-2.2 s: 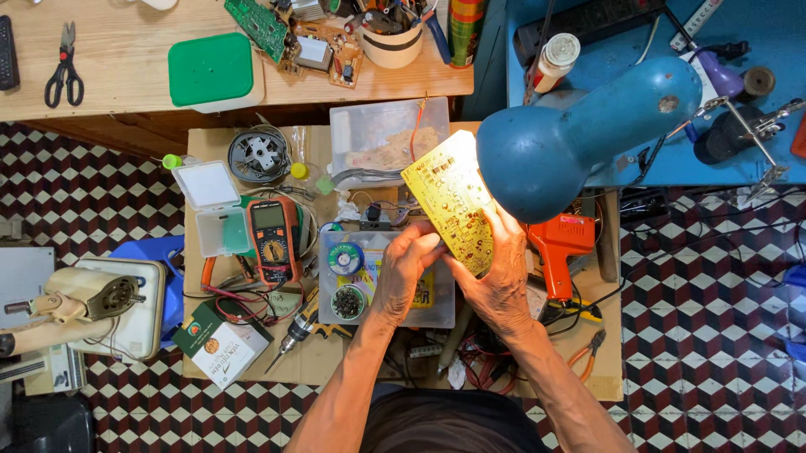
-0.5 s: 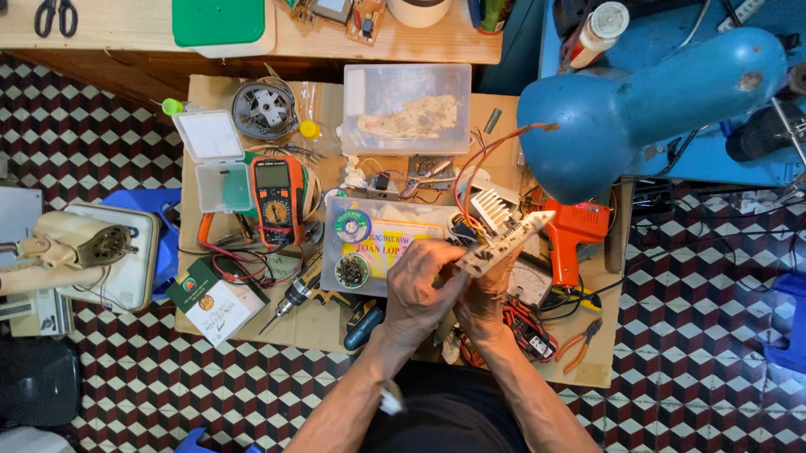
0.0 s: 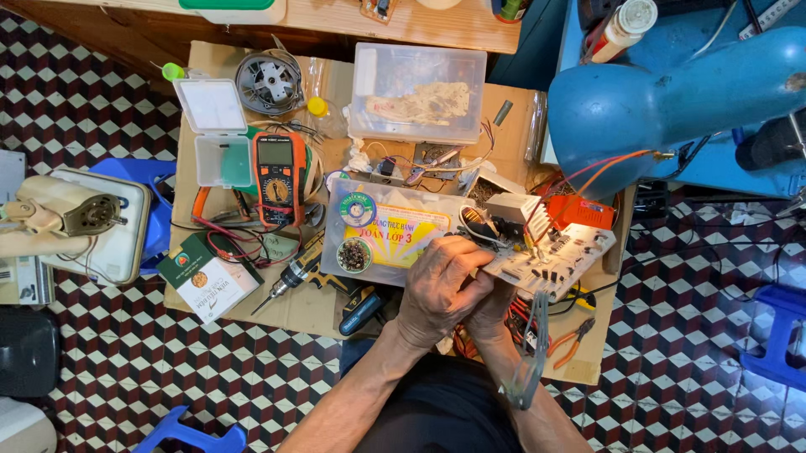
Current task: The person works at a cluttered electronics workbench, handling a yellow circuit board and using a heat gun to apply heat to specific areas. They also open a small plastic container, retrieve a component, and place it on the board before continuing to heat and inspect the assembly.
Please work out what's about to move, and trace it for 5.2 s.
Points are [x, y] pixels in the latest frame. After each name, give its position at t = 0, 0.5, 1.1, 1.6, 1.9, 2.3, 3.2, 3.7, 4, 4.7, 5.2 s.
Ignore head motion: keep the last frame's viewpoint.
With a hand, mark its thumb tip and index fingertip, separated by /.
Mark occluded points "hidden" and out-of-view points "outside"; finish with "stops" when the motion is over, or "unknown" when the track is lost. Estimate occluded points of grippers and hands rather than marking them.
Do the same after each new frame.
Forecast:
yellow circuit board: [549, 258] [548, 246] [546, 244] [541, 250] [543, 254] [537, 245] [537, 246] [537, 246] [540, 238] [447, 219] [427, 218]
left hand: [488, 272]/[486, 254] [484, 266]/[486, 247] [489, 270]/[492, 246] [492, 270]/[499, 242] [505, 272]/[510, 255] [511, 264]/[515, 251] [515, 275]/[512, 263] [515, 271]/[510, 263] [517, 279]/[512, 263] [437, 245]/[440, 237] [423, 242]/[426, 235]
right hand: [499, 266]/[483, 254] [468, 260]/[485, 249] [460, 262]/[486, 245] [462, 285]/[478, 257] [466, 303]/[477, 261] [495, 305]/[490, 262] [500, 314]/[491, 274] [500, 312]/[491, 275] [498, 312]/[496, 268] [456, 282]/[486, 215] [424, 281]/[463, 218]

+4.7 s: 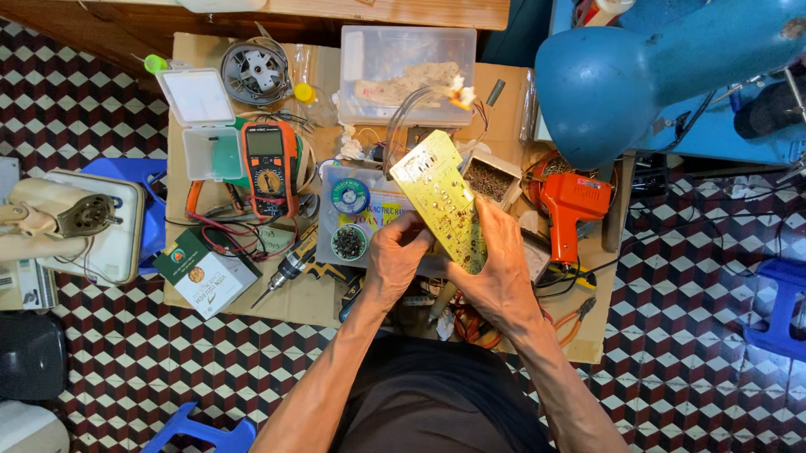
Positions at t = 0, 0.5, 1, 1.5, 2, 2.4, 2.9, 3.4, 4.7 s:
yellow circuit board: [443, 201] [423, 202] [426, 206] stops
orange soldering gun: [573, 203] [573, 203] [573, 203] [573, 203] [579, 200] [579, 197] [623, 251] [541, 201] [546, 205]
left hand: [434, 229]/[436, 220] [420, 227]/[423, 220] [417, 227]/[420, 222] [418, 225]/[419, 222] [417, 225]/[419, 221] [416, 223]/[418, 219] [418, 224]/[421, 215] stops
right hand: [453, 264]/[483, 195] [422, 265]/[459, 200] [433, 261]/[460, 207] [531, 233]/[544, 216] [566, 238]/[585, 232] [558, 213]/[559, 217] [570, 264]/[572, 255] [512, 227]/[520, 235] [514, 229]/[526, 246]

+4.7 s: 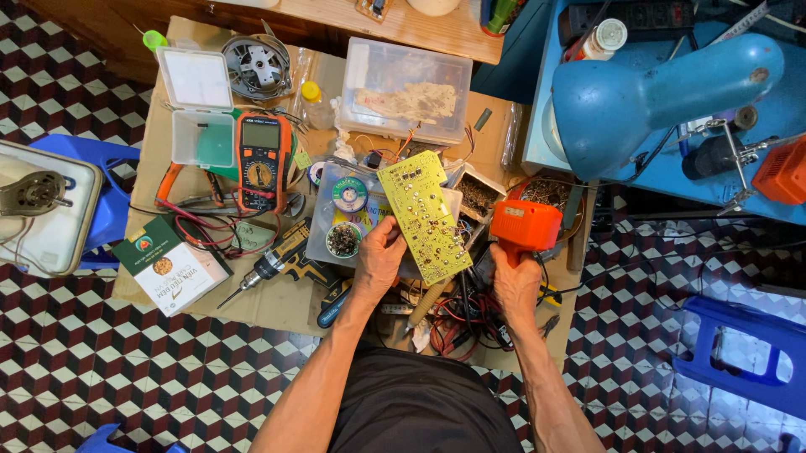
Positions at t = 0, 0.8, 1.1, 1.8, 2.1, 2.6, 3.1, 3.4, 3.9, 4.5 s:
orange soldering gun: [524, 228] [575, 280] [546, 300] [514, 295] stops
right hand: [495, 248]/[503, 265] [522, 289]/[528, 281] [500, 318]/[503, 300] [498, 323]/[476, 308] [488, 322]/[482, 303] [494, 321]/[475, 305] [489, 323]/[477, 307] [486, 324]/[478, 306] [489, 323]/[474, 308] [484, 322]/[470, 304]

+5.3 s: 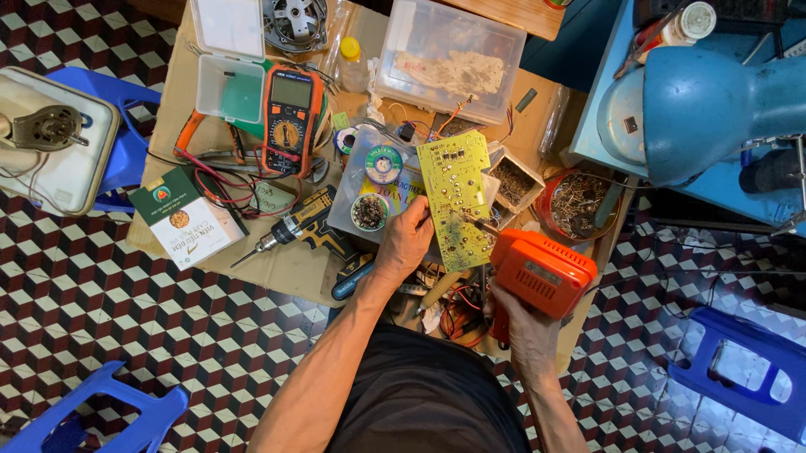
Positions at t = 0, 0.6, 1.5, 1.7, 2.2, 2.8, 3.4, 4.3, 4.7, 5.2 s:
yellow circuit board: [457, 200] [460, 199] [461, 200] [461, 198] [466, 199] [466, 197] [477, 197] stops
left hand: [439, 213]/[436, 211] [438, 211]/[429, 210] [439, 212]/[431, 209] [441, 211]/[434, 209] [442, 210]/[441, 207] [441, 218]/[443, 194] [451, 213]/[446, 186] [448, 211]/[446, 191] stops

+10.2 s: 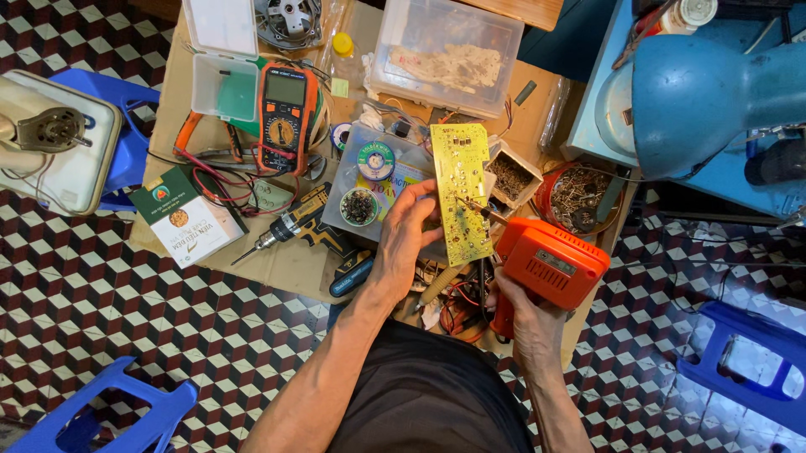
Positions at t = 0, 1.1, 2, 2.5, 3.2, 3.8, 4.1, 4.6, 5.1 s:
left hand: [431, 203]/[440, 189] [442, 203]/[440, 199] [437, 203]/[439, 199] [440, 203]/[443, 197] stops

